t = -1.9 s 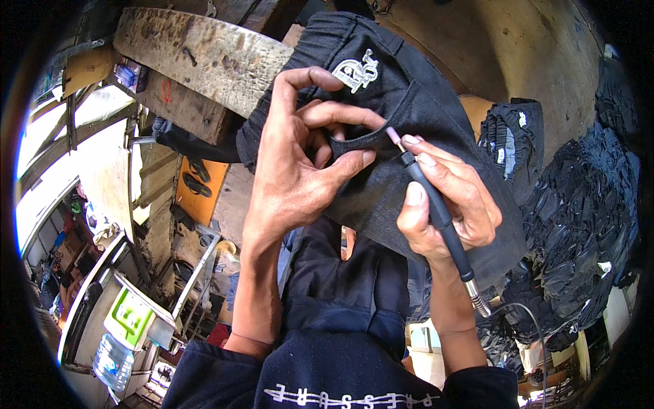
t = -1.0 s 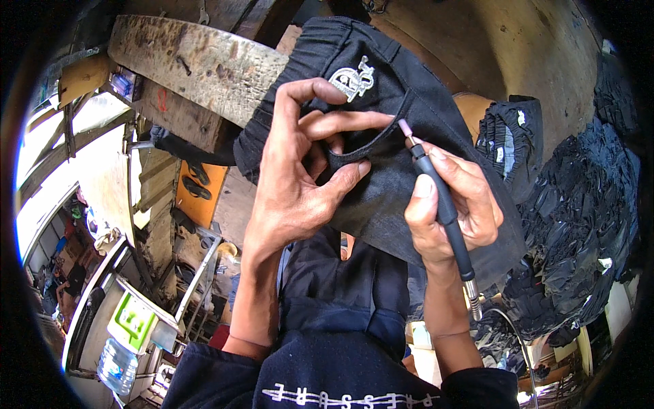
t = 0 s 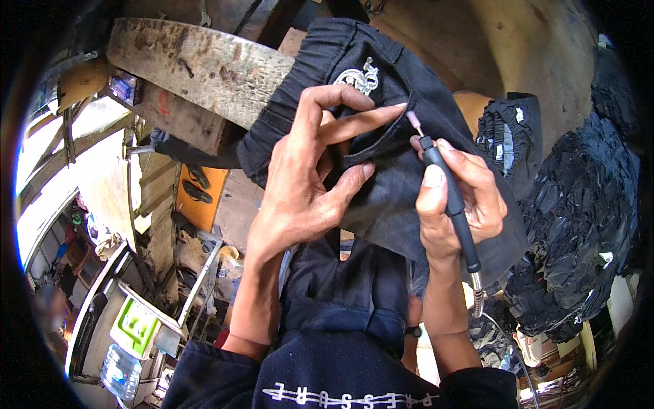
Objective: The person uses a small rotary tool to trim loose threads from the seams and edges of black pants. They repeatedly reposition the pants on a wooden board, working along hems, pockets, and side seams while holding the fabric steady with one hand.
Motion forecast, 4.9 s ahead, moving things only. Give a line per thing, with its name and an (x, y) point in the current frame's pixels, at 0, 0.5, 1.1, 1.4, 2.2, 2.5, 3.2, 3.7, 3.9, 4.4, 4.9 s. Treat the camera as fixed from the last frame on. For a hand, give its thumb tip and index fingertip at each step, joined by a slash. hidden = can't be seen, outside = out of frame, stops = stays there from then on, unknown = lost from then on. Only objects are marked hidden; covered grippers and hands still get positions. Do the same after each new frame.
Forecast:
black rotary tool with pink tip: (451, 195) (524, 249) (457, 203) (451, 192) (473, 217) (453, 197) (460, 206) (463, 201) (464, 200) (519, 225) (519, 218)
black pants with white logo: (396, 151) (408, 163) (374, 156) (368, 149) (372, 148) (371, 149) (370, 151) (372, 148) (373, 160) (393, 155) (353, 152)
left hand: (369, 167)/(354, 104) (357, 137)/(340, 89) (378, 179)/(380, 79) (381, 176)/(382, 77) (382, 174)/(384, 72) unknown
right hand: (433, 164)/(444, 143) (528, 222)/(537, 199) (431, 176)/(432, 156) (425, 168)/(424, 147) (448, 196)/(453, 176) (428, 171)/(425, 153) (440, 184)/(439, 163) (446, 177)/(444, 157) (452, 178)/(457, 153) (490, 215)/(512, 203) (498, 190)/(510, 189)

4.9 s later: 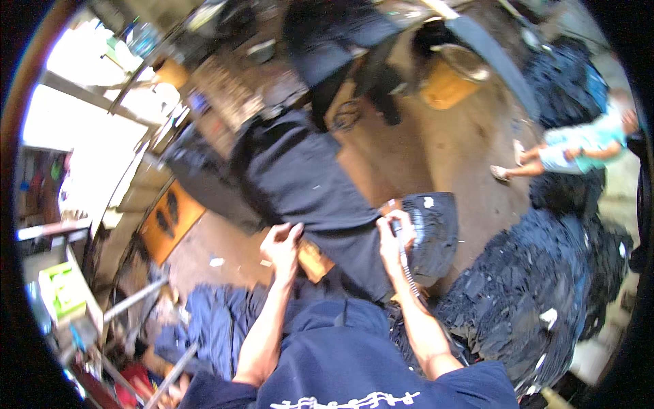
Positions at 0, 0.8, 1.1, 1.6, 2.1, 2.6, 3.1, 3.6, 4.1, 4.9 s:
black rotary tool with pink tip: (399, 237) (389, 224) (390, 227) (402, 238) (379, 281) (370, 286) (370, 284) stops
black pants with white logo: (298, 184) (297, 182) (301, 183) (304, 194) (321, 210) (327, 222) stops
left hand: (298, 224)/(290, 224) (297, 215)/(281, 215) (294, 204)/(281, 211) (348, 256)/(338, 243) (346, 264)/(336, 253) (345, 265)/(337, 247) (345, 265)/(336, 246) (344, 264)/(335, 245) (344, 265)/(335, 246) (340, 266)/(332, 263)
right hand: (380, 218)/(388, 216) (366, 214)/(380, 208) (370, 213)/(383, 207) (382, 225)/(392, 219) (373, 271)/(373, 259) (366, 281)/(363, 270) (368, 278)/(364, 267) stops

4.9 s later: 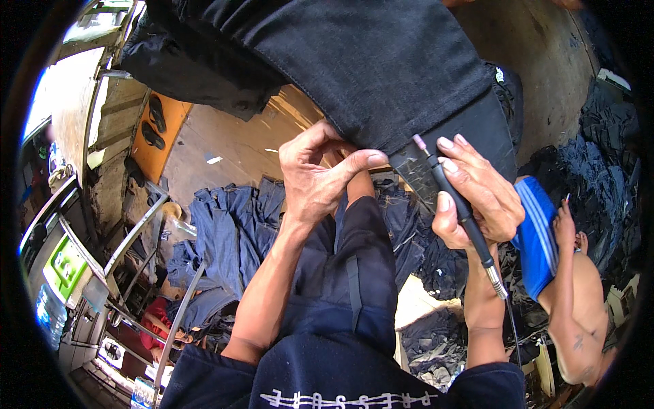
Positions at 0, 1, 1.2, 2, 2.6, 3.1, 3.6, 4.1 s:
black rotary tool with pink tip: (457, 201) (465, 197) (470, 192) (463, 199) (478, 187) (487, 182) (498, 174) (507, 167)
black pants with white logo: (347, 56) (347, 52) (347, 52) (346, 54) (343, 55) (341, 56) (338, 53) (336, 47)
left hand: (376, 154)/(358, 147) (371, 147)/(361, 130) (371, 147)/(358, 133) (369, 150)/(356, 137) (366, 150)/(344, 154) (362, 155)/(347, 152) (357, 153)/(331, 163) (361, 149)/(346, 152)
right hand: (450, 187)/(450, 159) (457, 182)/(458, 154) (461, 178)/(465, 150) (453, 186)/(454, 158) (470, 177)/(475, 145) (477, 173)/(478, 140) (487, 162)/(492, 132) (497, 151)/(504, 123)

